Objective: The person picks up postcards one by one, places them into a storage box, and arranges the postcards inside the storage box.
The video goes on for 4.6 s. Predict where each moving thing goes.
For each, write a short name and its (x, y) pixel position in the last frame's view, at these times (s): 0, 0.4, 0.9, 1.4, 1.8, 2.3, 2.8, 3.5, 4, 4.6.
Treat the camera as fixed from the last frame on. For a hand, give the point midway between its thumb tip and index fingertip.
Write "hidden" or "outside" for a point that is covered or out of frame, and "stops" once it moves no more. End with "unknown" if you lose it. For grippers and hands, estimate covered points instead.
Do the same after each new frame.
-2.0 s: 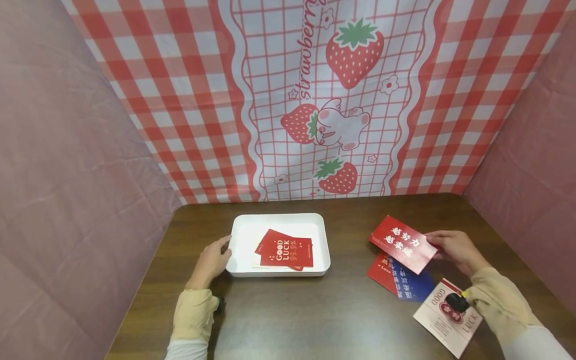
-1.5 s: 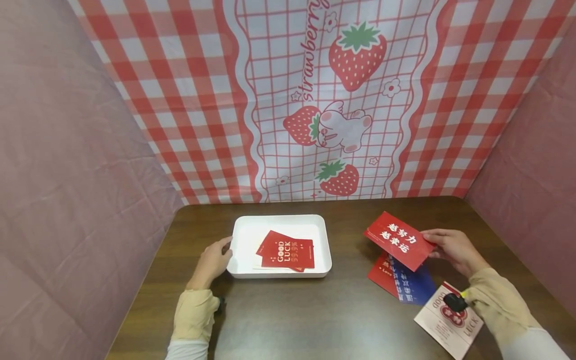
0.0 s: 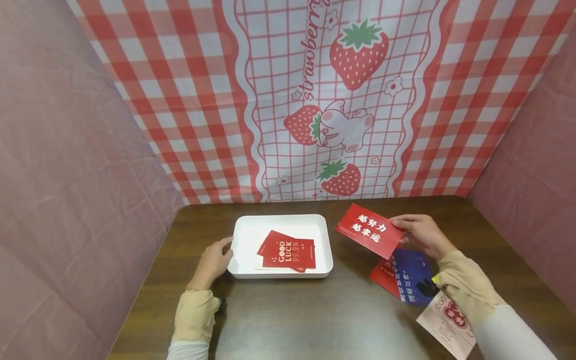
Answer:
red postcard with large white Chinese characters: (371, 231) (365, 230) (356, 229) (342, 228) (332, 234) (321, 239) (305, 243) (288, 254) stops
right hand: (394, 221) (388, 220) (377, 218) (366, 218) (356, 221) (344, 226) (327, 229) (318, 229) (337, 223) (353, 227)

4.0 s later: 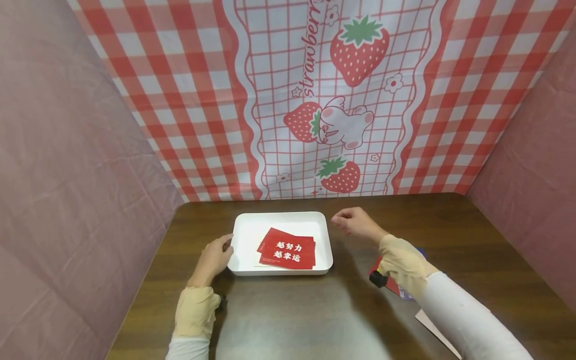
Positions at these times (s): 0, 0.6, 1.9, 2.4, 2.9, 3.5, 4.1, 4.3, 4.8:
blue postcard with white text: (405, 293) (405, 293) (405, 293) (405, 293) (417, 278) (415, 278) (413, 277) (410, 275) (410, 272)
right hand: (337, 220) (353, 224) (383, 242) (394, 251) (398, 257) stops

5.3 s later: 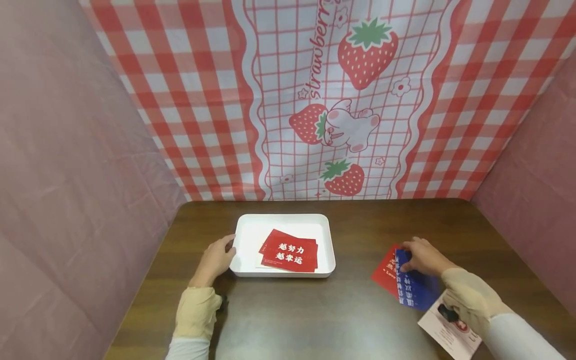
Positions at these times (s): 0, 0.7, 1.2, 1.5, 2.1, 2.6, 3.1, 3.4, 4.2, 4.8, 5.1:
blue postcard with white text: (417, 280) (406, 276) (402, 274) (396, 272) (389, 262) (389, 259) (386, 253) (386, 248) (374, 240) (366, 235) (357, 230)
right hand: (404, 259) (414, 247) (414, 247) (413, 248) (411, 247) (412, 244) (411, 240) (412, 236) (403, 229) (394, 225) (386, 220)

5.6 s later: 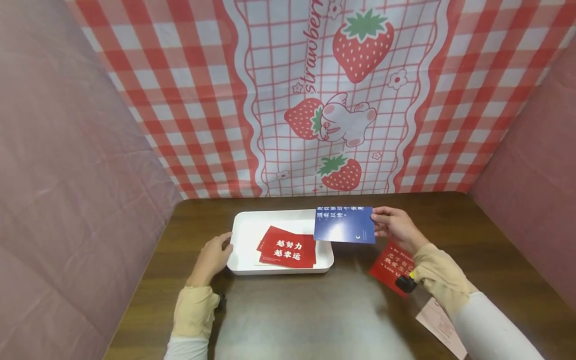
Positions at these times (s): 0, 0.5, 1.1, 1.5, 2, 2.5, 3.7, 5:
blue postcard with white text: (345, 225) (335, 224) (324, 227) (319, 227) (311, 230) (303, 238) (284, 254) (284, 254)
right hand: (375, 214) (365, 214) (354, 217) (349, 217) (340, 221) (331, 227) (323, 234) (334, 234)

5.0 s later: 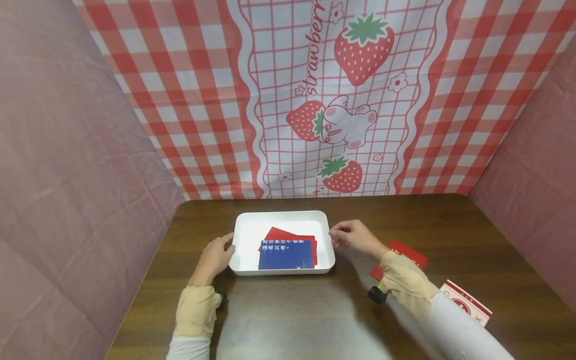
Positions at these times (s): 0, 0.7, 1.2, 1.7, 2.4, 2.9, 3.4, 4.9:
red Be Myself Love Life postcard: (406, 257) (406, 257) (406, 257) (406, 257) (406, 257) (406, 257) (406, 257) (418, 275)
right hand: (335, 235) (344, 234) (352, 233) (360, 233) (371, 234) (377, 241) (382, 248) (399, 260)

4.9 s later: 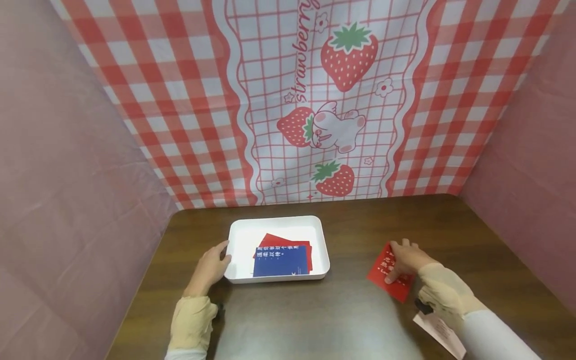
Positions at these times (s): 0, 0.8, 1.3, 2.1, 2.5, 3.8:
red Be Myself Love Life postcard: (394, 271) (390, 269) (390, 270) (394, 270) (391, 271) (379, 264)
right hand: (393, 261) (393, 259) (396, 261) (403, 254) (407, 253) (399, 244)

